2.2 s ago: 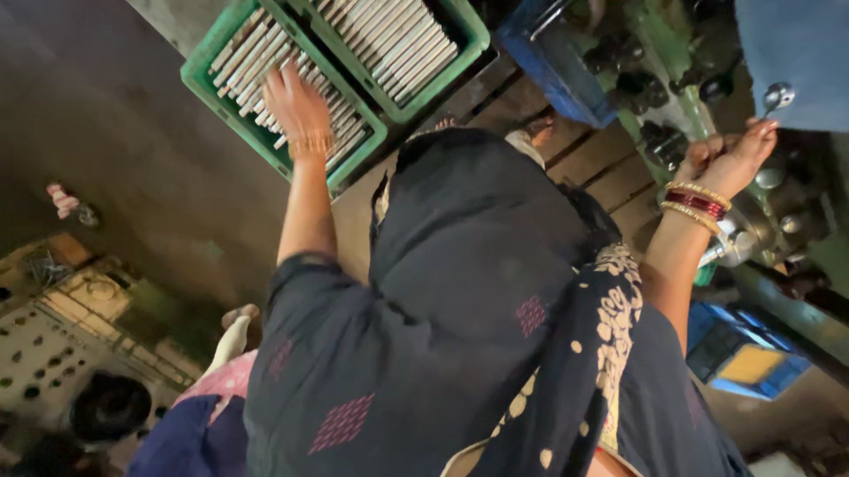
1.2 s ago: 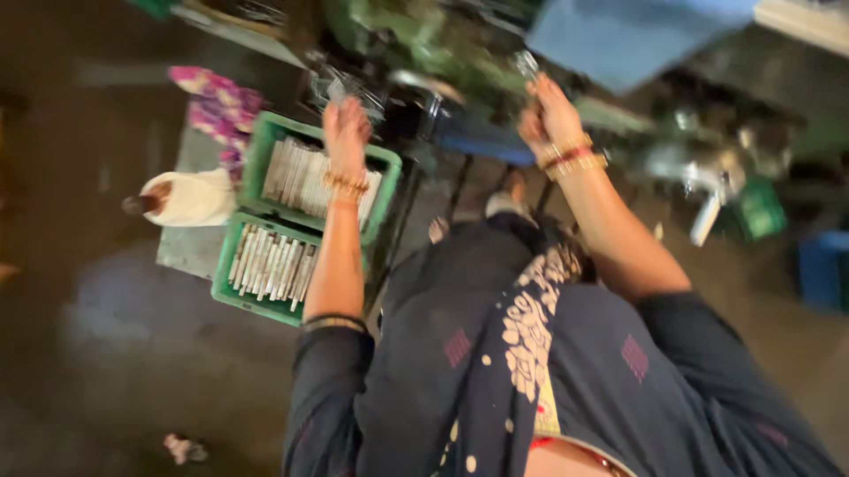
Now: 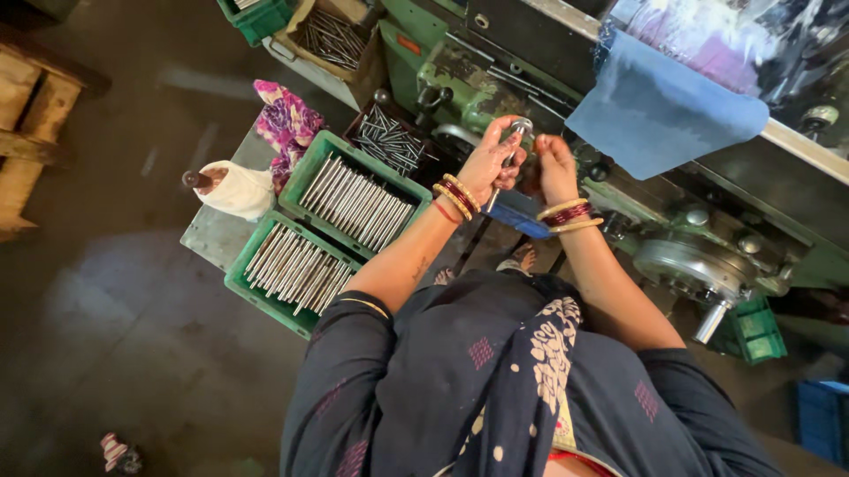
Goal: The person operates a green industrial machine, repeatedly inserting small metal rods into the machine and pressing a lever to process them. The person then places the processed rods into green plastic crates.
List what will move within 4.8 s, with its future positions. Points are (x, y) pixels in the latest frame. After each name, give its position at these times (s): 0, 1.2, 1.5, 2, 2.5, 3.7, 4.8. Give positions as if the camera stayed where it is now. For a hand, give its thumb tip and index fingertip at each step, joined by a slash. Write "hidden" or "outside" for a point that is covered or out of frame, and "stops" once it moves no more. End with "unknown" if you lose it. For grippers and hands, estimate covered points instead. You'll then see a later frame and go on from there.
small steel ring clamp with stem: (523, 129) (579, 128) (618, 6) (603, 7) (598, 7) (590, 8) (586, 12)
steel rod: (505, 168) (576, 133) outside outside (559, 3) (550, 3) (548, 5)
left hand: (517, 136)/(522, 126) (598, 131)/(567, 127) outside (621, 2)/(594, 2) (614, 8)/(587, 8) (609, 13)/(579, 9) (608, 14)/(577, 7)
right hand: (549, 134)/(538, 146) (635, 138)/(627, 150) (799, 65)/(810, 69) (781, 84)/(788, 94) (774, 87)/(783, 99) (772, 84)/(783, 92) (785, 77)/(794, 86)

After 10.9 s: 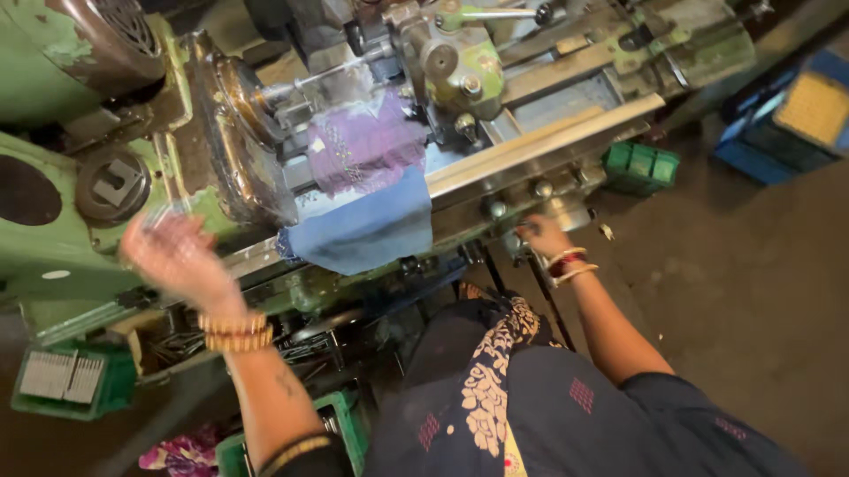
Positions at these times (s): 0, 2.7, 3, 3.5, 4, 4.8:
small steel ring clamp with stem: (162, 216) hidden (349, 297) (340, 322) (321, 323) (303, 378)
steel rod: hidden hidden outside outside (328, 365) (295, 396)
steel handwheel with handle: (553, 225) (512, 280) stops
left hand: (168, 219)/(150, 211) outside outside outside (318, 336)/(317, 313) (325, 391)/(309, 383)
right hand: (517, 227)/(518, 220) (383, 250)/(387, 257) (354, 291)/(360, 294) (347, 311)/(351, 325) (338, 316)/(339, 330) (320, 364)/(336, 377)

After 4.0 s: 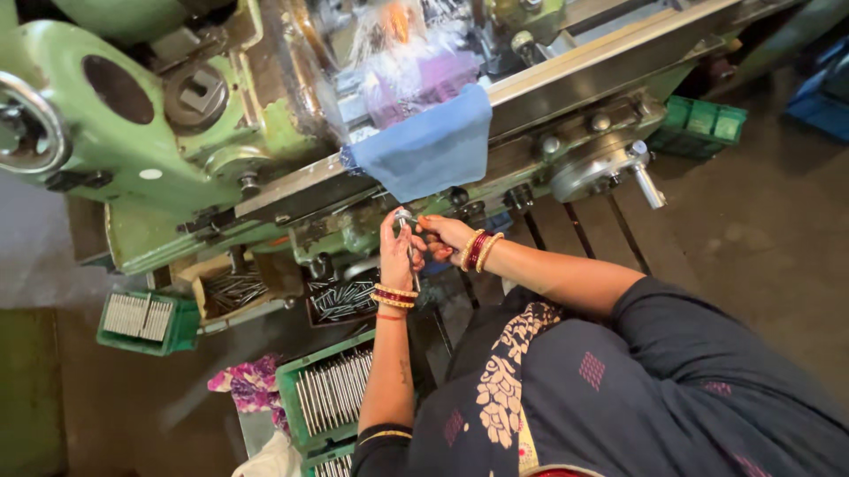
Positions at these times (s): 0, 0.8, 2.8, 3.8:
small steel ring clamp with stem: (403, 217) (390, 261) (352, 107) (371, 121)
steel rod: (410, 254) (385, 271) (326, 134) (342, 146)
left hand: (403, 223)/(399, 208) (412, 269)/(398, 259) (368, 95)/(347, 104) (379, 110)/(363, 120)
right hand: (417, 213)/(418, 227) (403, 254)/(417, 266) (496, 8)/(508, 1) (494, 1)/outside

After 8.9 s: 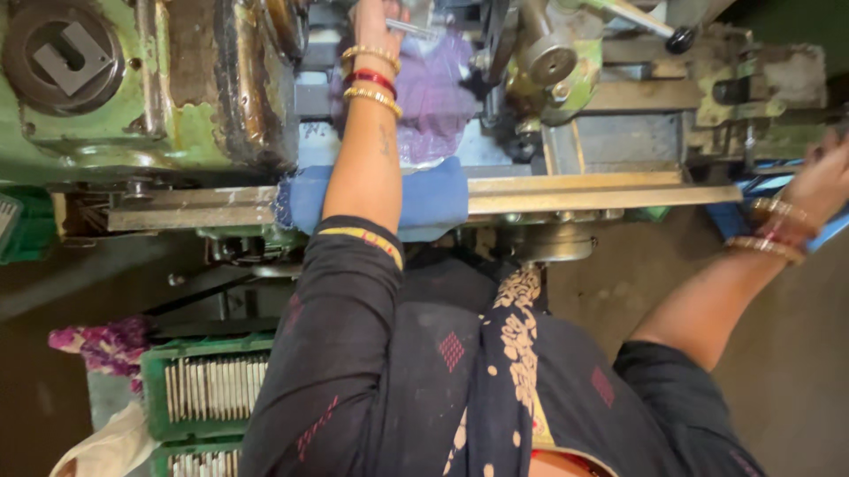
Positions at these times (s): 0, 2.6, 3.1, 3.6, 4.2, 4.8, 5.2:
small steel ring clamp with stem: hidden (327, 264) (385, 247) (357, 263) (393, 262) (357, 253) (330, 271)
right hand: outside (329, 262)/(331, 255) (390, 248)/(395, 248) (358, 261)/(367, 264) (409, 261)/(410, 269) (372, 258)/(373, 263) (346, 271)/(348, 280)

